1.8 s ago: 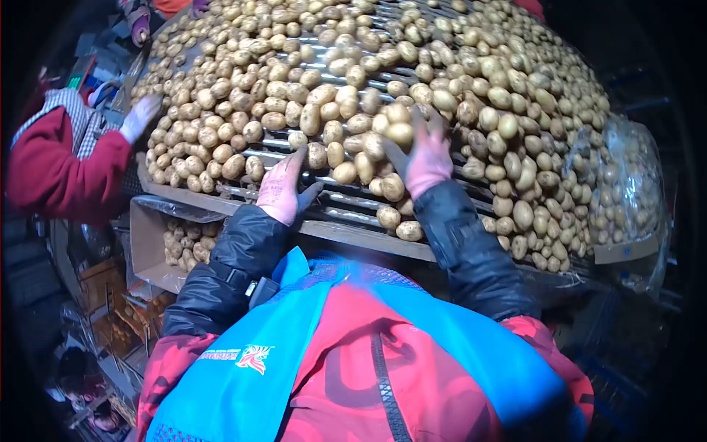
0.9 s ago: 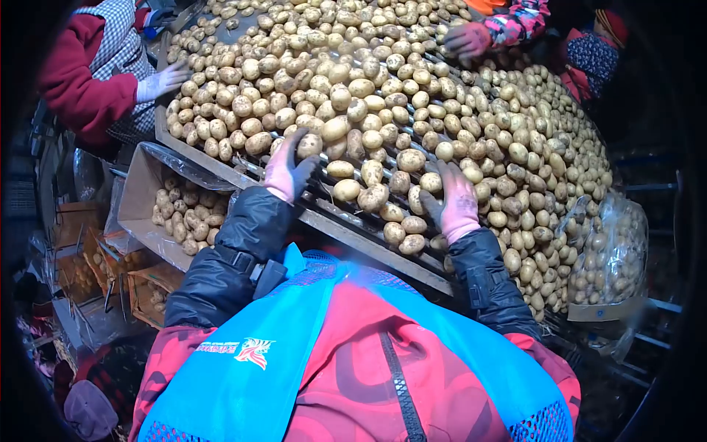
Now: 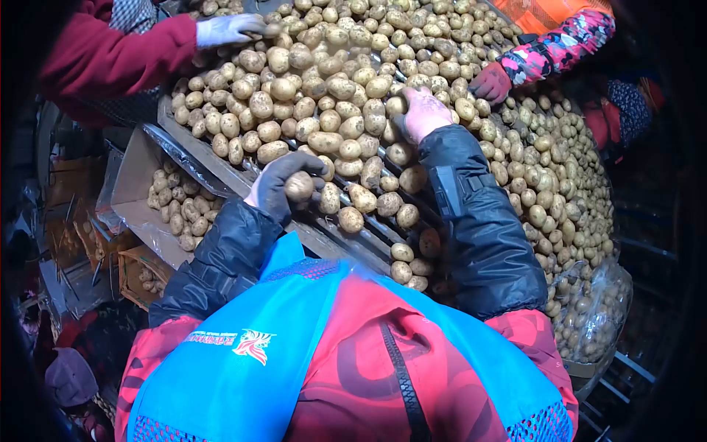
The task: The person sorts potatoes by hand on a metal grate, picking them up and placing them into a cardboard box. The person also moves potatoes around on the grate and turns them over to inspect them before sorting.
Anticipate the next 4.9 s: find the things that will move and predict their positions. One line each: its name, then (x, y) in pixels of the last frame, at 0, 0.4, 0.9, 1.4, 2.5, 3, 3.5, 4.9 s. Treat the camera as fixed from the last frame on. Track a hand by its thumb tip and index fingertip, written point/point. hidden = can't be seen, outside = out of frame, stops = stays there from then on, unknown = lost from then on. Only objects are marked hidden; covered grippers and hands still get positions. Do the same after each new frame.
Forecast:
round brownish potato: (298, 187) (317, 206) (275, 216) (172, 222) hidden hidden hidden hidden
large oblong pale potato: (397, 107) (418, 116) (286, 177) (168, 195) hidden hidden hidden hidden
left hand: (307, 164)/(318, 167) (325, 180)/(342, 153) (253, 173)/(295, 162) (146, 205)/(169, 185) (177, 177)/(168, 172) (150, 183)/(140, 179) (242, 216)/(240, 209) (270, 148)/(261, 113)
right hand: (394, 115)/(403, 94) (432, 107)/(408, 116) (318, 150)/(316, 131) (366, 159)/(373, 144) (353, 161)/(363, 135) (351, 166)/(360, 136) (349, 170)/(358, 139) (395, 160)/(423, 108)

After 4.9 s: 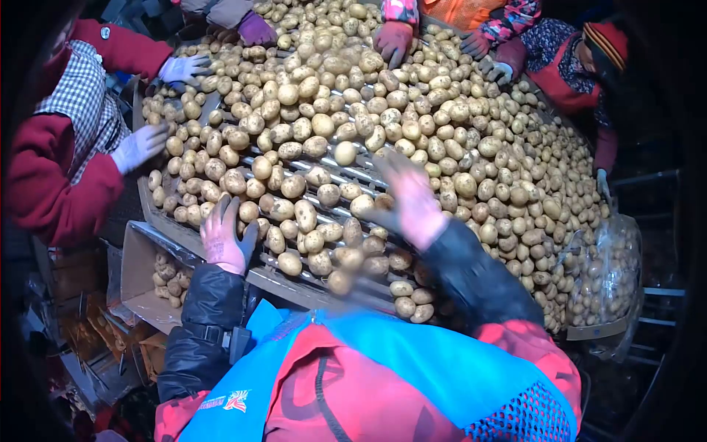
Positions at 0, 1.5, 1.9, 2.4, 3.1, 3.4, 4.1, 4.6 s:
round greenish potato: hidden hidden hidden hidden hidden hidden (390, 146) (330, 236)
left hand: (252, 227)/(235, 198) (255, 226)/(237, 199) (251, 224)/(236, 198) (252, 224)/(236, 199) (251, 224)/(236, 198) (250, 222)/(235, 198) (252, 221)/(236, 199) (323, 264)/(305, 217)
right hand: (366, 211)/(377, 156) (315, 116)/(340, 94) (320, 224)/(322, 174) (432, 195)/(463, 162) (398, 122)/(407, 111) (400, 170)/(396, 151) (381, 153)/(393, 131) (339, 261)/(316, 208)

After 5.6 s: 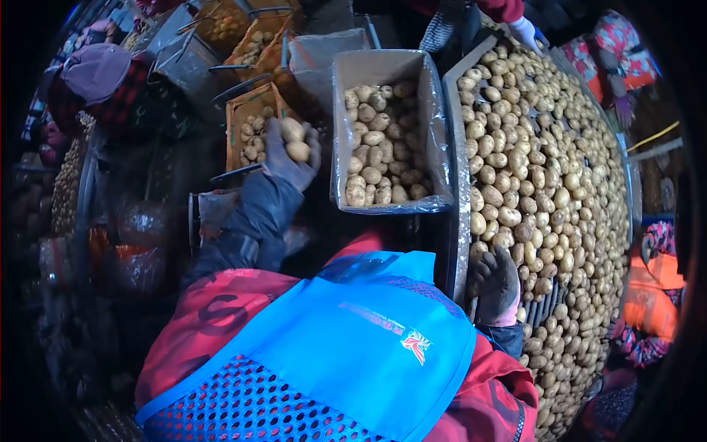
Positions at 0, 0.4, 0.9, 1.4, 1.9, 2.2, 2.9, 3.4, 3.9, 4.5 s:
small tan potato: (298, 151) (221, 199) hidden hidden hidden hidden hidden hidden hidden hidden
small round potato: hidden hidden hidden hidden hidden (544, 302) (490, 315) (491, 313) (478, 303) (470, 293)
small round potato: hidden hidden hidden hidden hidden hidden (495, 325) (498, 320) (489, 305) (480, 298)
left hand: (269, 120)/(301, 125) (227, 179)/(219, 180) (368, 108)/(365, 84) (482, 310)/(508, 312) (527, 298)/(531, 302) (546, 307)/(548, 303) (510, 320)/(499, 331) (520, 312)/(502, 329) (520, 294)/(507, 312) (516, 279)/(504, 305)
right hand: (507, 258)/(495, 246) (506, 261)/(493, 244) (522, 354)/(533, 349) (454, 374)/(488, 375) (503, 343)/(521, 342) (500, 383)/(504, 384) (480, 405)/(481, 412) (485, 388)/(483, 395) (494, 388)/(499, 393) (499, 329)/(515, 323)

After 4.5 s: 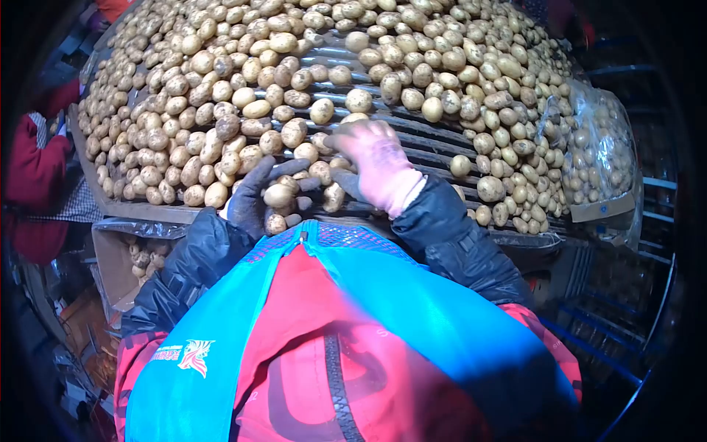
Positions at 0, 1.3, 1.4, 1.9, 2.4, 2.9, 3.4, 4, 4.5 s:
small round potato: (275, 223) (141, 317) (118, 317) hidden hidden hidden hidden hidden hidden
small pale potato: (277, 196) (125, 321) (108, 326) hidden hidden hidden hidden hidden hidden
left hand: (263, 156)/(305, 161) (107, 319)/(111, 304) (95, 329)/(98, 315) (105, 269)/(103, 265) (201, 177)/(178, 157) stops
right hand: (332, 173)/(329, 145) (274, 201)/(250, 178) (275, 202)/(256, 175) (302, 156)/(305, 118) (496, 175)/(516, 168) (474, 108)/(508, 106) (423, 44)/(443, 41) (256, 93)/(262, 58) (282, 185)/(269, 152)

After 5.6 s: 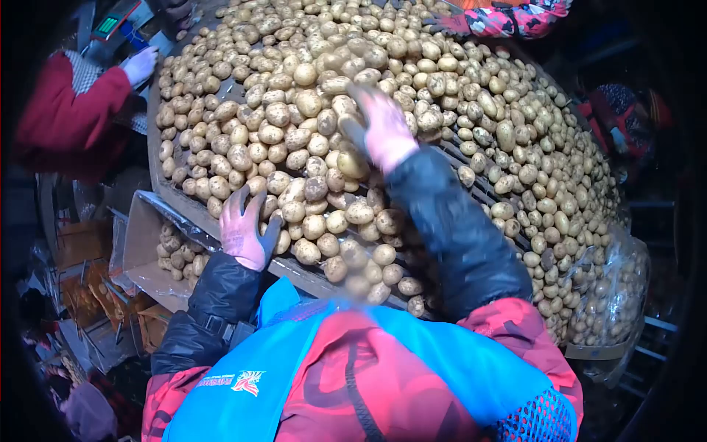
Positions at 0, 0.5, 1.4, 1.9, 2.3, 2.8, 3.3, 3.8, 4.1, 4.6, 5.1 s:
yellow-green potato: (352, 164) (304, 199) hidden hidden hidden hidden hidden hidden hidden hidden hidden
oval tan potato: hidden hidden hidden hidden hidden hidden (412, 217) (264, 277) (262, 275) (188, 370) hidden
left hand: (275, 220)/(261, 191) (291, 242)/(263, 205) (200, 288)/(165, 280) (302, 237)/(293, 199) (300, 234)/(294, 197) (300, 237)/(293, 198) (315, 250)/(312, 212) (249, 264)/(267, 243) (239, 265)/(264, 247) (175, 366)/(178, 352) (169, 368)/(167, 362)
right hand: (344, 121)/(351, 85) (314, 221)/(307, 183) (359, 244)/(355, 210) (460, 287)/(494, 266) (391, 248)/(424, 197) (475, 177)/(481, 161) (404, 236)/(415, 208) (505, 243)/(523, 234) (436, 243)/(442, 215) (409, 229)/(420, 199) (414, 235)/(422, 202)

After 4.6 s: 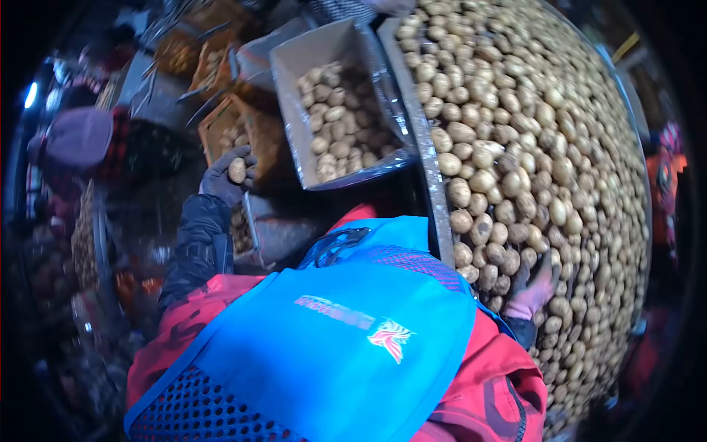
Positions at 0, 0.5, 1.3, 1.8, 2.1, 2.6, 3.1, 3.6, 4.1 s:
pale oval potato: hidden hidden hidden hidden hidden hidden hidden (602, 205) (598, 176)
left hand: (230, 155)/(246, 149) (205, 157)/(207, 152) (543, 169)/(569, 163) (567, 120)/(577, 113) (566, 179)/(574, 171) (555, 103)/(571, 91) (545, 194)/(559, 187) (595, 217)/(612, 203) (613, 161)/(606, 192)
right hand: (525, 260)/(548, 250) (522, 268)/(547, 253) (494, 286)/(526, 278) (498, 284)/(524, 278) (494, 282)/(524, 277) (496, 283)/(526, 274) (497, 282)/(527, 275) stops

